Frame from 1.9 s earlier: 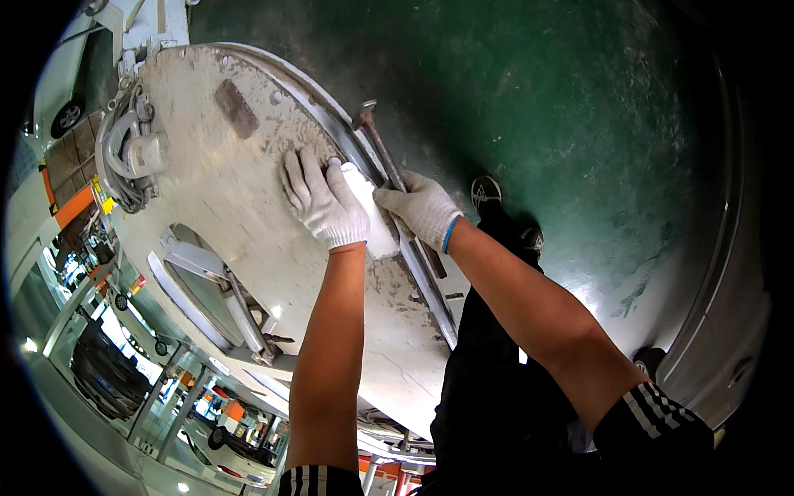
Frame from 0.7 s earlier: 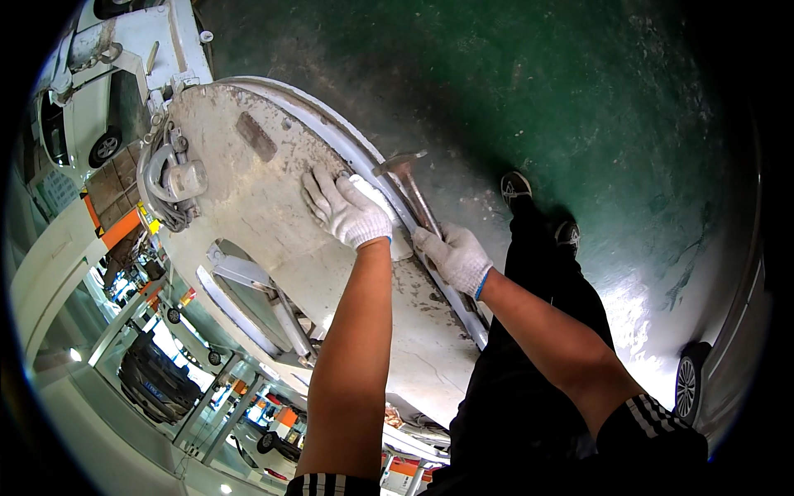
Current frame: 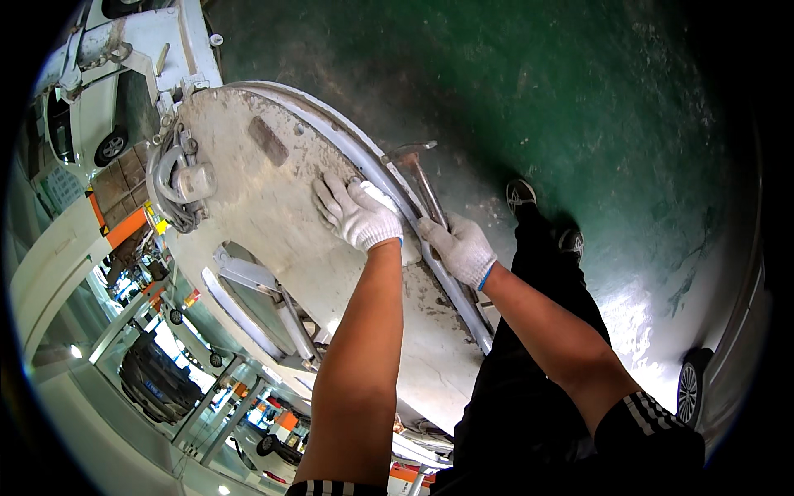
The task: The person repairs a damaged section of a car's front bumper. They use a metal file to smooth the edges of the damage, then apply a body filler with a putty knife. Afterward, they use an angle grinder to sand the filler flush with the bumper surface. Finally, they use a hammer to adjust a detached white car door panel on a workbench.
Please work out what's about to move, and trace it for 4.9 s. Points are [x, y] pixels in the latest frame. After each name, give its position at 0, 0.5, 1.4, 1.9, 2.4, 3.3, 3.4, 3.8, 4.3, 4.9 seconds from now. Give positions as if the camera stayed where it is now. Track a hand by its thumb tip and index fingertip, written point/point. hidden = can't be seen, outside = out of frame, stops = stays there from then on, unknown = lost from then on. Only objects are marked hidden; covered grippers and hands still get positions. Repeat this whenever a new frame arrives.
metal body hammer: [434, 208] [437, 213] [431, 217] [454, 216] [457, 228] [466, 253] [458, 262] [462, 279] [469, 277] [453, 241]
right hand: [420, 224]/[427, 236] [422, 228]/[430, 240] [422, 235]/[430, 244] [432, 235]/[438, 246] [437, 248]/[444, 258] [449, 272]/[455, 282] [451, 277]/[456, 285] [456, 287]/[459, 296] [454, 293]/[454, 299] [437, 258]/[443, 272]

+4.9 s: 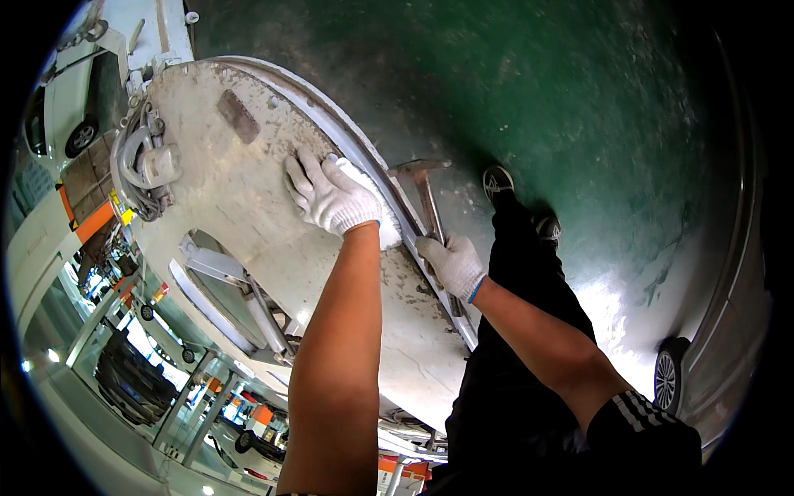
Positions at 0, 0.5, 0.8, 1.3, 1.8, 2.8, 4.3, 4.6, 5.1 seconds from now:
metal body hammer: [434, 224] [417, 204] [418, 193] [438, 234] [438, 218] [454, 258] [439, 263] [418, 194] [607, 234]
left hand: [329, 160]/[300, 148] [332, 160]/[302, 147] [333, 159]/[305, 145] [336, 160]/[305, 147] [335, 159]/[305, 146] [335, 157]/[304, 145] [335, 155]/[303, 144] [338, 152]/[307, 140] [406, 210]/[347, 207]
right hand: [418, 243]/[424, 257] [406, 221]/[415, 237] [399, 214]/[409, 231] [427, 255]/[434, 269] [417, 236]/[424, 253] [438, 277]/[440, 289] [426, 280]/[431, 294] [408, 220]/[417, 235] [593, 238]/[595, 249]

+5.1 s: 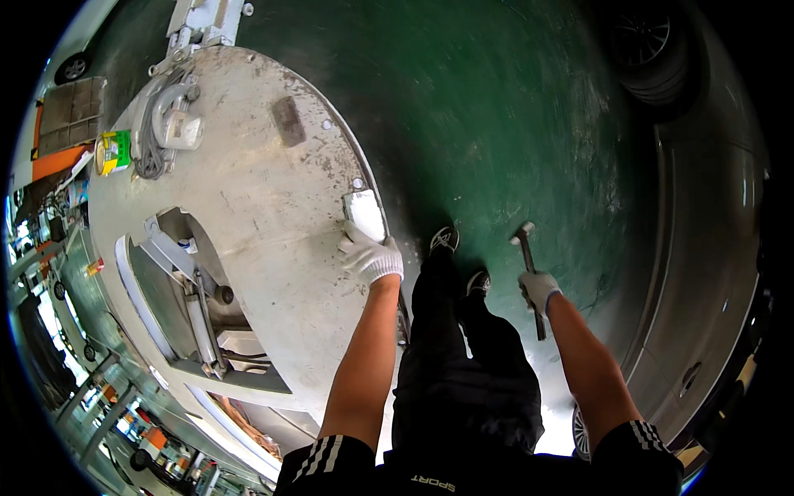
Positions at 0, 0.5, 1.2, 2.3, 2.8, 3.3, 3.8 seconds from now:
metal body hammer: [531, 275] [518, 274] [424, 278] [418, 293] [416, 286] [432, 278] [546, 417]
small white sheet-metal panel: [365, 219] [357, 266] [349, 272] [348, 274] [348, 273] [355, 274] [660, 418]
left hand: [386, 241]/[341, 227] [354, 282]/[357, 276] [358, 291]/[355, 283] [352, 294]/[351, 283] [352, 293]/[352, 287] [360, 286]/[360, 285] [649, 428]/[666, 411]
right hand: [520, 278]/[521, 286] [508, 280]/[512, 288] [428, 285]/[444, 283] [426, 294]/[440, 296] [423, 294]/[438, 295] [449, 289]/[456, 289] [550, 410]/[538, 413]

